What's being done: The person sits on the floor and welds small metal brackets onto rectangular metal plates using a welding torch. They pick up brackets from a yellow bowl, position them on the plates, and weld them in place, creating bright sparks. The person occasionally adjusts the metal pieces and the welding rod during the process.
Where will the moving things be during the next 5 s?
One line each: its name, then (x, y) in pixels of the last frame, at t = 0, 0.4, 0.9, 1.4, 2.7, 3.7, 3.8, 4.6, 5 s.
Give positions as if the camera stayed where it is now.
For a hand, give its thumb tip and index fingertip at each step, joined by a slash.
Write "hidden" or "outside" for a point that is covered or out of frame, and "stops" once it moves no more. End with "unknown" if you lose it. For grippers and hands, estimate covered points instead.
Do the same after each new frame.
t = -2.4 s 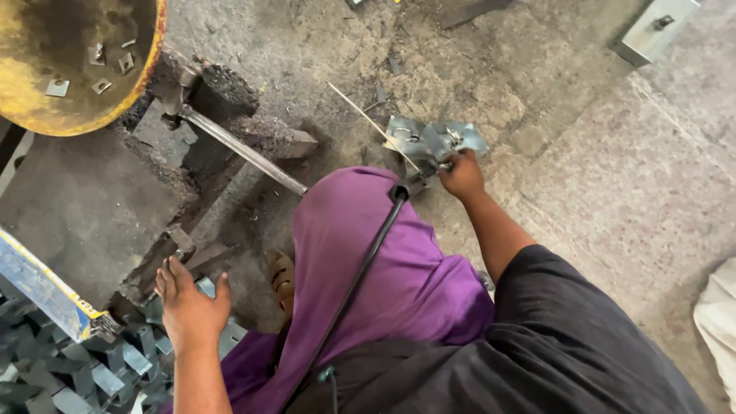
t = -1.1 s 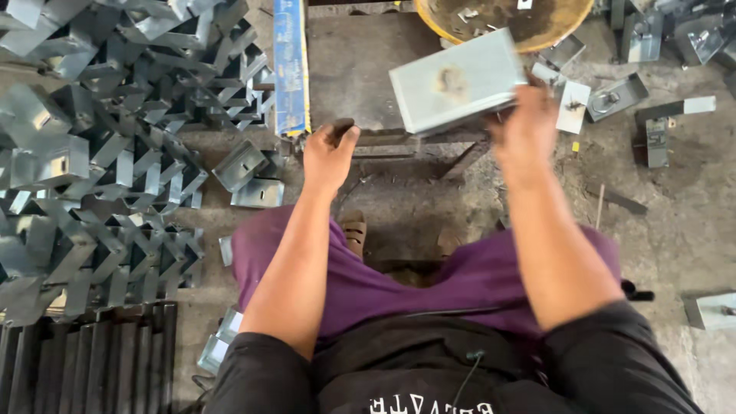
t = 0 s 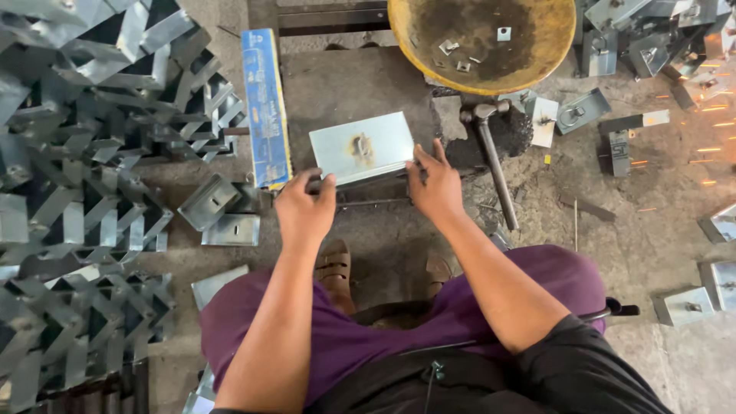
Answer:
black welding torch with rod: (616, 307) hidden hidden hidden hidden hidden hidden hidden (629, 258)
small square metal bracket with hole: (504, 33) (504, 33) (504, 33) (504, 33) hidden (365, 173) (360, 166) (343, 149) (342, 156)
left hand: (330, 179)/(319, 173) (328, 176)/(316, 167) (335, 167)/(323, 159) (333, 165)/(325, 159) (341, 166)/(338, 156) (357, 190)/(358, 187) (352, 186)/(351, 182) (330, 174)/(334, 180) (331, 180)/(336, 189)
right hand: (410, 165)/(416, 149) (490, 82)/(494, 74) (459, 71)/(445, 55) (437, 52)/(428, 37) (478, 58)/(480, 51) (532, 262)/(541, 234) (608, 266)/(626, 246) (722, 228)/(726, 222) (597, 228)/(617, 207)

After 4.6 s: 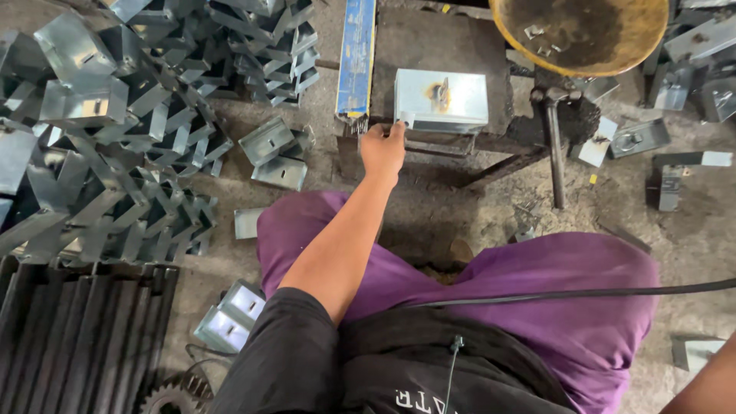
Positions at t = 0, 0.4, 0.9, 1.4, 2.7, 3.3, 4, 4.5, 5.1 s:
black welding torch with rod: hidden (657, 213) (561, 205) (534, 218) (554, 196) (517, 225) (525, 215) (528, 214) (559, 203)
right hand: outside (628, 200)/(650, 189) (518, 219)/(576, 179) (495, 231)/(545, 192) (520, 209)/(558, 184) (487, 236)/(532, 192) (493, 232)/(537, 184) (494, 228)/(539, 174) (508, 218)/(572, 182)

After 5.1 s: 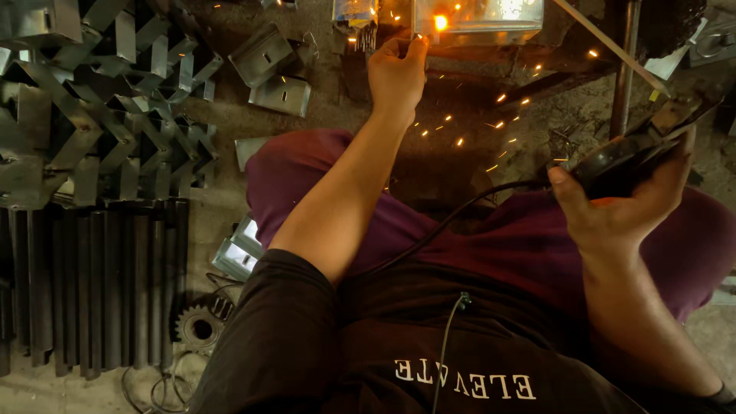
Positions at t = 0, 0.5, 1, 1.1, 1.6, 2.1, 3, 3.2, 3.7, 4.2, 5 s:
rectangular metal plate with folded edges: (478, 14) (478, 14) (478, 14) (478, 14) (478, 14) (478, 14) (478, 14) (478, 14) outside outside (470, 7)
black welding torch with rod: (627, 155) (523, 185) (465, 190) (464, 187) (463, 176) (462, 175) (715, 122) outside outside outside (733, 85)
small square metal bracket with hole: (427, 29) (459, 23) stops
left hand: (421, 37)/(421, 54) (462, 91)/(450, 96) (483, 115)/(471, 114) (485, 108)/(458, 87) (487, 105)/(475, 104) (487, 102)/(471, 90) (486, 110)/(466, 115) (492, 111)/(478, 126) (584, 9)/outside (564, 45)/(569, 27) (439, 75)/outside
right hand: (552, 172)/(653, 127) (487, 219)/(559, 169) (455, 214)/(468, 169) (458, 210)/(472, 166) (462, 205)/(476, 157) (457, 206)/(476, 155) (649, 149)/(690, 116) outside outside outside (703, 73)/outside

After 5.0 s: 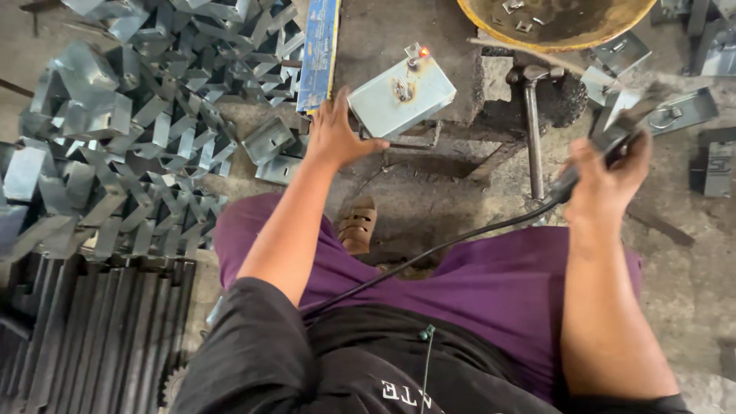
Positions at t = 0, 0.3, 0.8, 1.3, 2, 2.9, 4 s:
black welding torch with rod: (607, 147) (523, 161) (506, 164) (503, 158) (527, 158) (481, 204) (473, 201)
small square metal bracket with hole: hidden hidden hidden (370, 164) (363, 140) (361, 127) (366, 126)
left hand: (384, 147)/(341, 87) (364, 140)/(341, 75) (345, 156)/(348, 126) (374, 170)/(374, 164) (363, 141)/(365, 128) (356, 133)/(358, 149) (360, 133)/(364, 137)
right hand: (578, 139)/(617, 119) (489, 170)/(535, 133) (476, 172)/(513, 131) (475, 166)/(515, 124) (485, 160)/(536, 131) (445, 217)/(487, 169) (443, 213)/(478, 168)

